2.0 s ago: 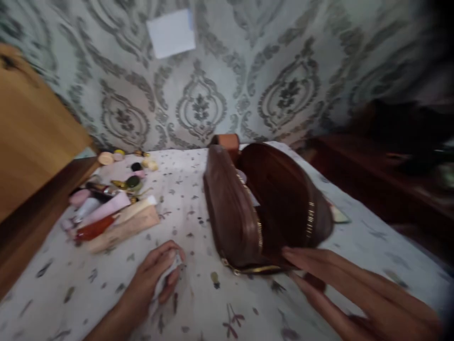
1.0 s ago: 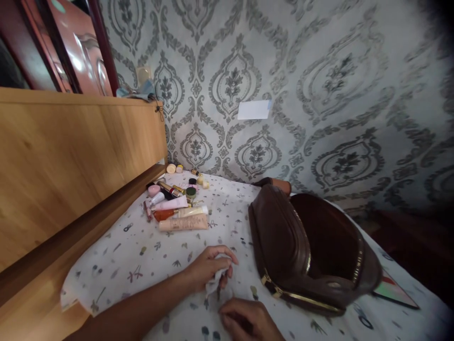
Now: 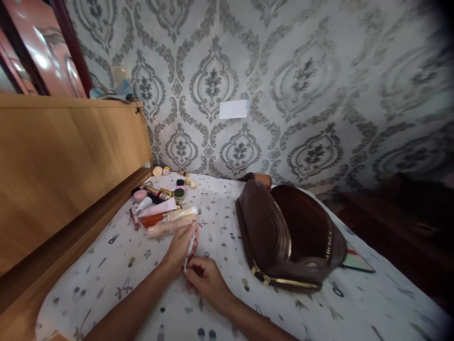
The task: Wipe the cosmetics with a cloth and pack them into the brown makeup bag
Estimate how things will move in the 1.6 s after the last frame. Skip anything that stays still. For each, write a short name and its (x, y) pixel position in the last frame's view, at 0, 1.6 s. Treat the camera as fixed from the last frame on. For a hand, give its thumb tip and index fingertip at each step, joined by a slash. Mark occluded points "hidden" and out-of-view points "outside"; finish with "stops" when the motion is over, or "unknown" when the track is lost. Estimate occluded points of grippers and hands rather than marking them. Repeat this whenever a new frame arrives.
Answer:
white wiping cloth: (190, 248) (187, 216)
left hand: (197, 219)/(196, 238) (196, 206)/(193, 204)

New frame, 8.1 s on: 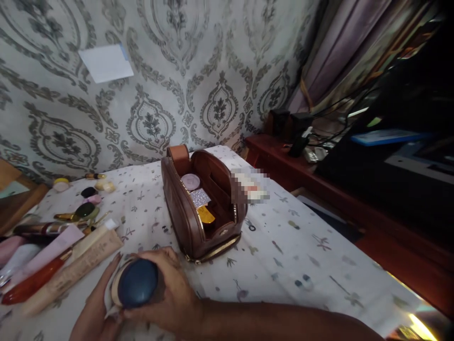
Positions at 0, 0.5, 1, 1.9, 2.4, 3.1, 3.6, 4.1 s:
white wiping cloth: hidden hidden (117, 309) (133, 297) (134, 299) (136, 296) (138, 290) (136, 296)
peach powder jar with blue lid: (135, 283) (129, 286) (136, 278) (184, 164) (197, 177) (197, 178) hidden hidden
right hand: (115, 327)/(133, 259) (116, 314)/(135, 259) (119, 320)/(140, 255) (184, 176)/(180, 159) (206, 183)/(191, 176) (207, 189)/(196, 177) unknown

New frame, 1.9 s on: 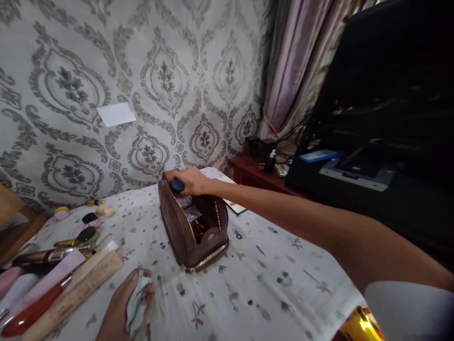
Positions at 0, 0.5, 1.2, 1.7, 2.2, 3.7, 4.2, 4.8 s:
peach powder jar with blue lid: (178, 185) (189, 195) (189, 196) hidden hidden (190, 199) stops
right hand: (178, 195)/(174, 181) (197, 200)/(184, 195) (198, 205)/(188, 196) unknown

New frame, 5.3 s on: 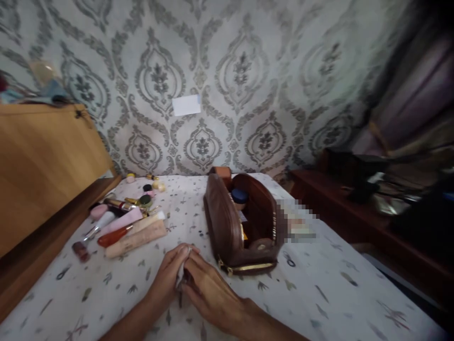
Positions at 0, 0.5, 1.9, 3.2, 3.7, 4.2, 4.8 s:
white wiping cloth: (182, 272) (166, 258) hidden hidden hidden (119, 221) (162, 246)
white tube with silver cap: (101, 224) (101, 224) (101, 224) hidden hidden (138, 226) (188, 257)
left hand: (188, 246)/(195, 252) (172, 241)/(177, 242) unknown
right hand: (184, 287)/(172, 265) (173, 265)/(166, 263) (175, 277)/(166, 273) unknown

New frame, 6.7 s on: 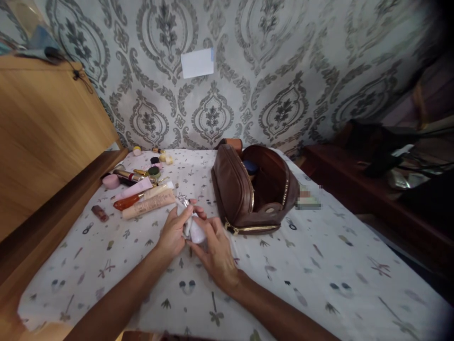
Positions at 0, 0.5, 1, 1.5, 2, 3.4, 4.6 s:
white wiping cloth: (184, 216) (189, 228) (180, 222) (175, 226) (173, 215) (178, 211) (170, 212)
white tube with silver cap: (194, 226) (199, 218) (186, 224) (191, 228) (188, 214) (190, 211) (182, 214)
left hand: (194, 203)/(193, 203) (189, 202)/(202, 207) (194, 209)/(195, 216) (188, 210)/(197, 208) (178, 192)/(185, 197) (170, 196)/(179, 187) (174, 194)/(180, 196)
right hand: (191, 238)/(191, 218) (192, 233)/(201, 219) (207, 222)/(207, 209) (207, 220)/(206, 217) (198, 227)/(207, 223) (200, 222)/(203, 223) (190, 229)/(188, 232)

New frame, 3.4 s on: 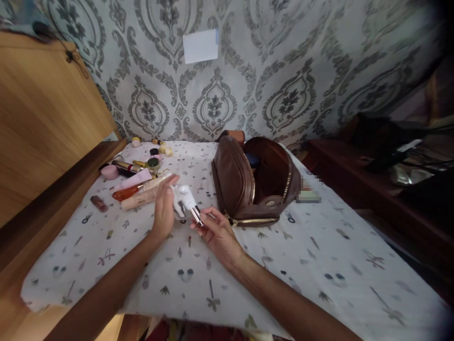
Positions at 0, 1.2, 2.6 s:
white tube with silver cap: (190, 203) (181, 206) (193, 213)
right hand: (200, 214)/(203, 215) (190, 220)/(187, 223) (207, 217)/(206, 202)

